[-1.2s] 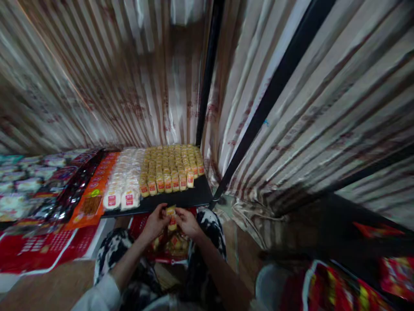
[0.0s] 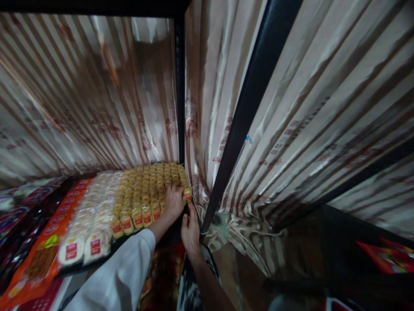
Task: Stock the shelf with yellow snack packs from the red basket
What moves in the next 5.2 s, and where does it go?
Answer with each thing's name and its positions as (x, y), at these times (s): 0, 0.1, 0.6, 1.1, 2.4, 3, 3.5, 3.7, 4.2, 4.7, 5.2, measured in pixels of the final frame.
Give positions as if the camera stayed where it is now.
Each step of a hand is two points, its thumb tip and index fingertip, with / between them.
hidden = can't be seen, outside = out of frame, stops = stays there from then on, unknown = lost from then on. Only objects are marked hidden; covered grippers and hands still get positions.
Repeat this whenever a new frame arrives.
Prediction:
yellow snack pack: hidden hidden hidden hidden hidden hidden (135, 278) (138, 271) (150, 258) (176, 215) (173, 187)
left hand: (184, 194)/(184, 189) (184, 195)/(185, 188) (185, 194)/(185, 188) (184, 193)/(184, 188) (130, 282)/(129, 279) unknown

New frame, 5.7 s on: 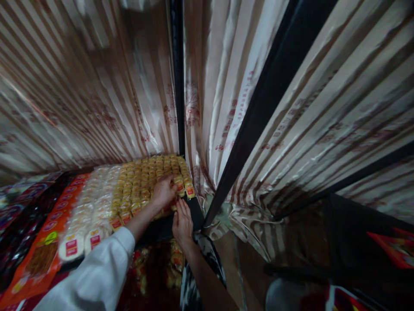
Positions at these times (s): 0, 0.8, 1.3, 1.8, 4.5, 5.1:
yellow snack pack: (179, 184) (182, 191) (182, 193) (181, 190) stops
left hand: (175, 184)/(176, 175) (178, 190)/(178, 184) (178, 191)/(179, 186) (170, 212)/(176, 204) unknown

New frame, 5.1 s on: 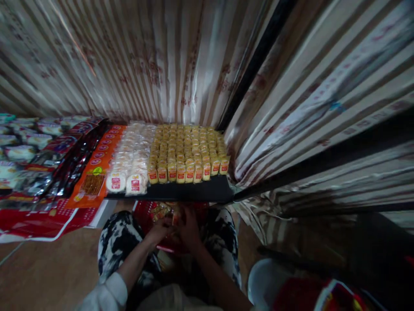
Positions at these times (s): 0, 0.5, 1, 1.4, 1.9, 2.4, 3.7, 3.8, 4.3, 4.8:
yellow snack pack: (175, 219) (195, 203) (220, 176) (225, 171) (225, 171) (225, 172) (225, 168) stops
left hand: (178, 227)/(176, 223) (197, 209)/(196, 199) (221, 180)/(222, 172) (226, 174)/(227, 166) (230, 178)/(234, 169) (230, 177)/(234, 173) unknown
right hand: (181, 218)/(180, 204) (203, 210)/(205, 194) (220, 204)/(222, 191) (220, 193)/(226, 179) (218, 185)/(221, 174) (218, 183)/(221, 173) (175, 224)/(171, 225) (175, 225)/(172, 227) (175, 221)/(174, 215) (180, 220)/(178, 213)

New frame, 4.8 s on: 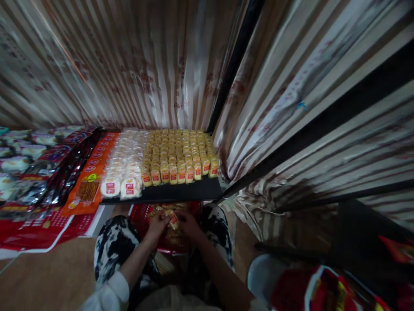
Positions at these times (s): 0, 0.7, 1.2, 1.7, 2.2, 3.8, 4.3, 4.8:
yellow snack pack: (173, 220) (204, 171) (208, 171) stops
left hand: (173, 214)/(169, 212) (206, 174)/(204, 165) (207, 171)/(207, 164) (209, 177)/(209, 173) (205, 181)/(209, 175) unknown
right hand: (174, 219)/(172, 213) (209, 193)/(215, 179) (212, 187)/(216, 173) stops

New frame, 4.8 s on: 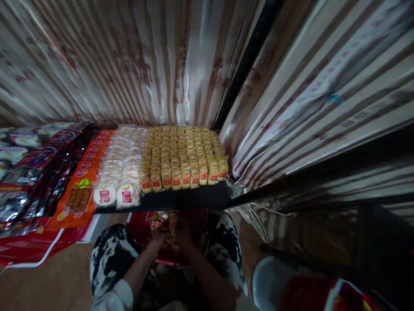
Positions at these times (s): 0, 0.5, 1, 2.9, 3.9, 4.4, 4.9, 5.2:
yellow snack pack: (173, 225) (181, 226) (216, 189) (224, 177) stops
left hand: (170, 233)/(169, 231) (185, 226)/(178, 222) (217, 193)/(213, 182) unknown
right hand: (173, 225)/(171, 218) (187, 236)/(183, 225) (219, 222)/(221, 203) (217, 206)/(216, 192) unknown

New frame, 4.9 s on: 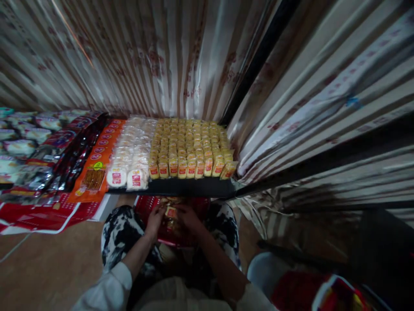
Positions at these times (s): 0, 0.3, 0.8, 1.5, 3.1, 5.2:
yellow snack pack: (171, 212) (176, 204) (189, 200) (210, 173) (212, 171) (225, 179)
left hand: (169, 208)/(167, 205) (173, 210)/(170, 209) (197, 209)/(192, 197) (220, 177)/(219, 168) (220, 177)/(222, 177) (170, 205)/(171, 207)
right hand: (173, 209)/(172, 207) (182, 210)/(182, 201) (199, 205)/(199, 198) (225, 197)/(224, 185) (225, 187)/(229, 173) unknown

